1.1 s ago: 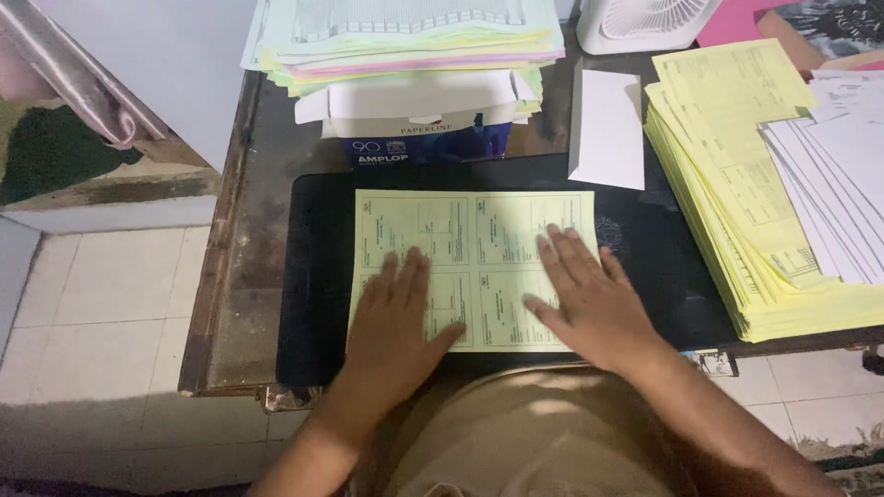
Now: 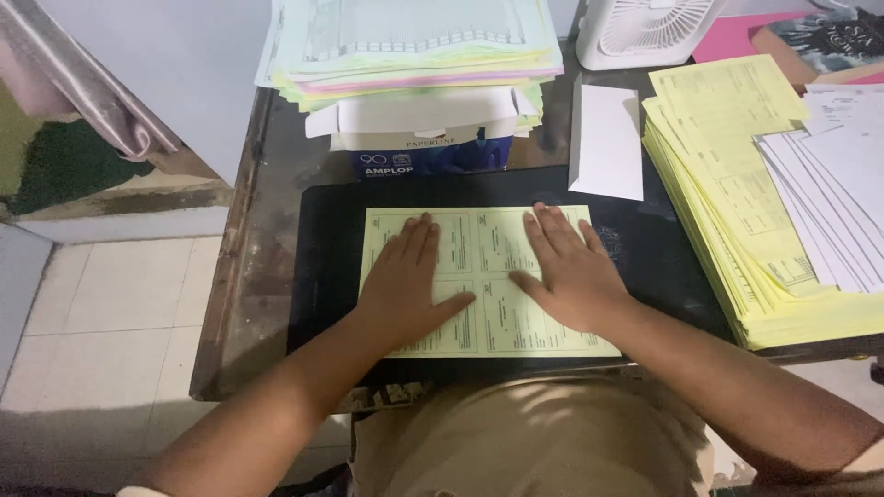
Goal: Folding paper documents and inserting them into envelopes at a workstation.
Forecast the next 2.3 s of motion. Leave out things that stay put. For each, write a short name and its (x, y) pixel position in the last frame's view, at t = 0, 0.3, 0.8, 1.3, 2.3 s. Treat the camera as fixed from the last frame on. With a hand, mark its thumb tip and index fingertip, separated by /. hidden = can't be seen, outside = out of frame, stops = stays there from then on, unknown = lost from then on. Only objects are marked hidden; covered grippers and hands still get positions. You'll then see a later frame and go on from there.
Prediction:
left hand: (473, 295)/(437, 229) (428, 301)/(393, 244) (497, 317)/(470, 260) (464, 327)/(408, 263) (493, 293)/(461, 225)
right hand: (510, 272)/(526, 220) (542, 274)/(552, 231) (493, 314)/(498, 258) (527, 317)/(550, 250) (485, 272)/(501, 220)

